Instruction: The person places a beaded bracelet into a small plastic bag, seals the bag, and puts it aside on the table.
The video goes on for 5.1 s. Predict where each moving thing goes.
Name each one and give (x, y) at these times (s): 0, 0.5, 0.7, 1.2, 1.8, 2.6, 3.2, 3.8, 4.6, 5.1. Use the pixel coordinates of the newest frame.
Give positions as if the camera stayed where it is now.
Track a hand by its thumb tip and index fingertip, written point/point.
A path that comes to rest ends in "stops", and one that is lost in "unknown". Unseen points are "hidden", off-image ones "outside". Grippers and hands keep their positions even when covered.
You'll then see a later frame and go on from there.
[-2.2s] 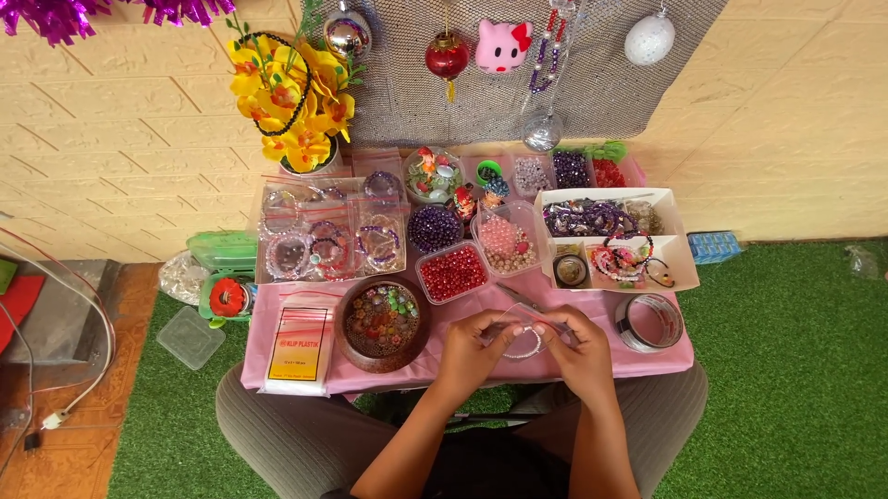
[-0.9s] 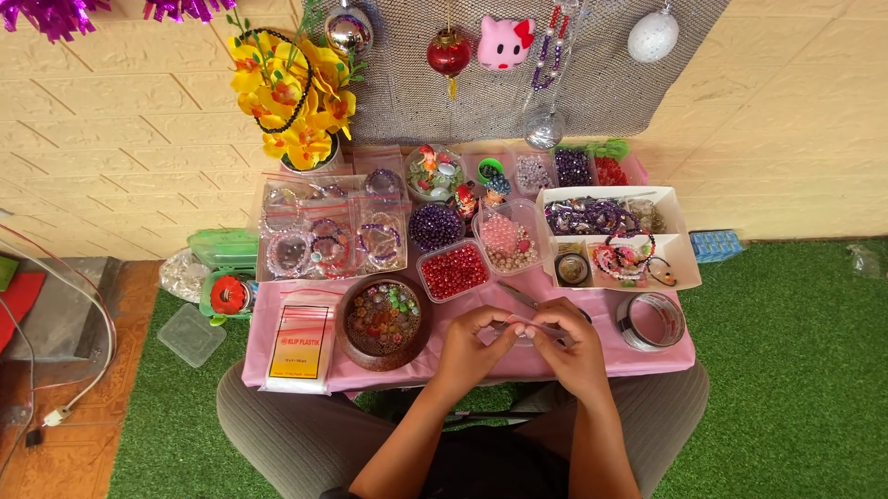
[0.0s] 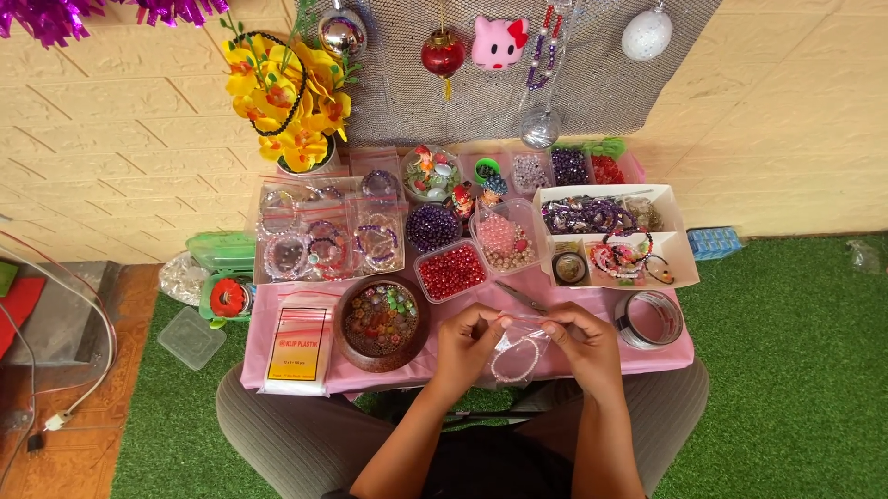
small zip bag with pale beaded bracelet: (516, 352) (513, 351) (519, 344) (507, 320) (435, 308) (273, 252) (274, 249) (273, 331) (273, 331) (240, 346)
pack of zip bags with yellow label: (298, 347) (298, 347) (298, 347) (298, 347) (298, 347) (298, 347) (298, 347) (298, 347) (290, 358) (262, 364)
left hand: (510, 321)/(505, 321) (506, 322)/(505, 317) (515, 343)/(506, 295) (507, 335)/(496, 331) (426, 325)/(422, 293) (269, 258)/(245, 230) (306, 257)/(288, 229) (275, 271)/(240, 246) (285, 328)/(253, 333) (250, 340)/(216, 346)
right hand: (543, 323)/(543, 323) (548, 324)/(551, 327) (554, 323)/(560, 329) (523, 334)/(528, 326) (514, 324)/(504, 315) (528, 314)/(515, 311) (526, 315)/(515, 311) (528, 314)/(517, 311) (526, 316)/(515, 313) (522, 317)/(511, 316)

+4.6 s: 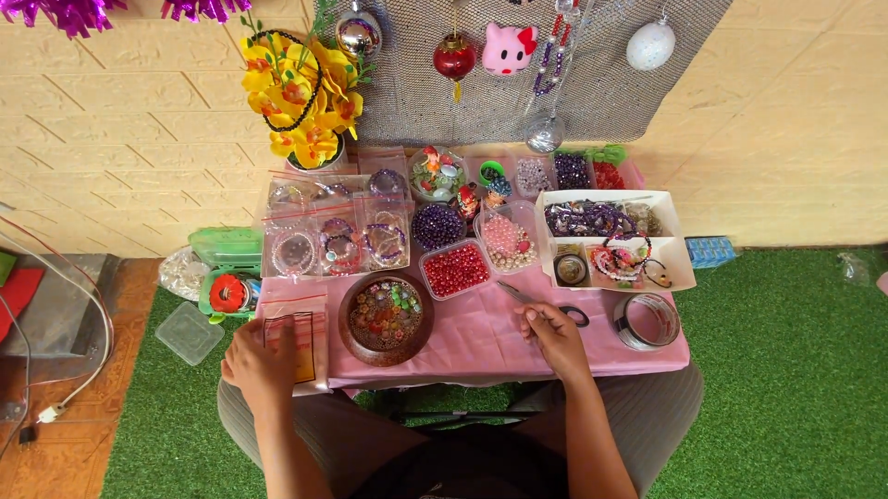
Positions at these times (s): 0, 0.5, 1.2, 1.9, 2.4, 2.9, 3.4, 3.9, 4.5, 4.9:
small zip bag with pale beaded bracelet: (296, 330) (262, 328) (282, 263) (289, 303) (295, 315) (295, 315) (295, 315) (272, 319) (288, 237) (288, 237)
pack of zip bags with yellow label: (297, 349) (271, 354) (286, 337) (315, 337) (417, 359) (474, 360) (498, 353) stops
left hand: (291, 321)/(259, 325) (258, 331)/(224, 336) (280, 306)/(251, 304) (310, 319)/(283, 307) (414, 358)/(404, 330) (455, 358)/(448, 326) (305, 333)/(260, 339) (264, 335)/(240, 328) (277, 244)/(260, 229) (284, 252)/(261, 238)
right hand: (528, 315)/(517, 312) (524, 316)/(513, 315) (525, 314)/(516, 311) (525, 315)/(514, 314) (524, 334)/(509, 324) (503, 346)/(503, 327) (527, 332)/(529, 315) (526, 331)/(528, 317) (526, 329)/(529, 310) (525, 330)/(528, 309)

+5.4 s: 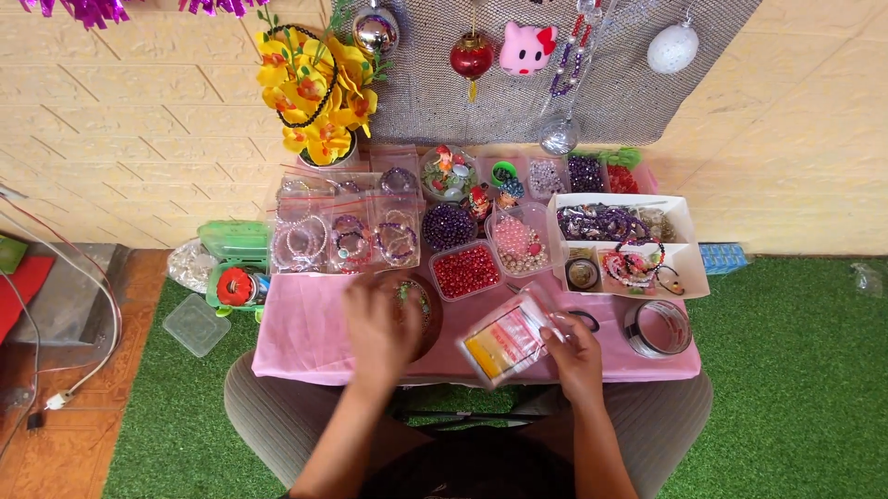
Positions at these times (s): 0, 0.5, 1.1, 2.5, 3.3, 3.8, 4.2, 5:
left hand: (414, 289)/(405, 280) (543, 367)/(486, 305) (542, 366)/(513, 329) (529, 358)/(497, 326) (507, 362)/(518, 361) (520, 367)/(511, 364) (526, 370)/(507, 363) (514, 361)/(521, 355)
right hand: (541, 332)/(551, 318) (533, 369)/(525, 348) (538, 371)/(543, 358) (530, 365)/(541, 362) (538, 365)/(526, 357) (540, 360)/(532, 349) (524, 369)/(527, 350) (535, 359)/(531, 348)

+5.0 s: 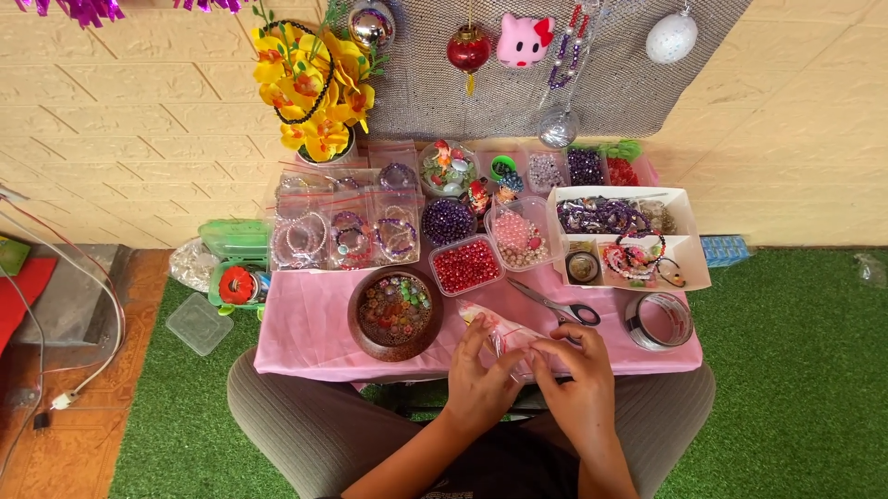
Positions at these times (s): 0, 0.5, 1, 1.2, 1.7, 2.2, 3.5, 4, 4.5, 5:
pack of zip bags with yellow label: (501, 340) (500, 338) (501, 339) (501, 338) (466, 379) (300, 350) (308, 341) stops
empty clear zip bag: hidden (523, 350) (546, 343) (562, 348) (593, 357) (633, 348) (502, 339) (508, 359) (512, 358) (530, 336)
left hand: (514, 355)/(522, 348) (513, 352)/(513, 340) (500, 356)/(514, 334) (503, 356)/(514, 335) (506, 403)/(429, 362) (333, 334)/(227, 321) (497, 335)/(502, 353) (519, 366)/(524, 378) (499, 359)/(500, 343) (502, 349)/(490, 340)
right hand: (536, 352)/(532, 341) (547, 351)/(546, 347) (583, 357)/(582, 350) (606, 364)/(611, 361) (666, 376)/(671, 373) (701, 365)/(706, 365) (503, 393)/(495, 388) (526, 360)/(519, 350) (544, 356)/(540, 353) (564, 335)/(564, 330)

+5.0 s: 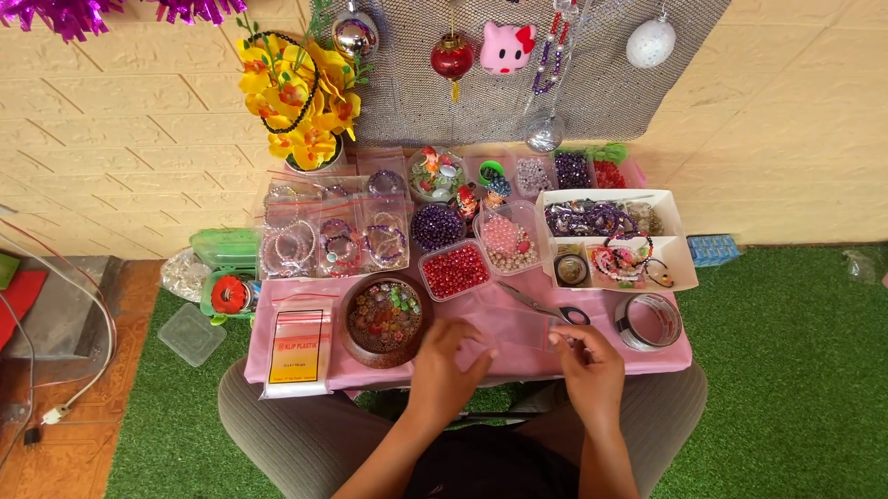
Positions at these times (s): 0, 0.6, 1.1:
empty clear zip bag: (520, 340) (498, 329) (494, 334)
left hand: (492, 353)/(480, 345) (498, 355)/(496, 365) (490, 356)/(494, 357)
right hand: (553, 337)/(553, 333) (506, 358)/(507, 359) (511, 353)/(510, 352)

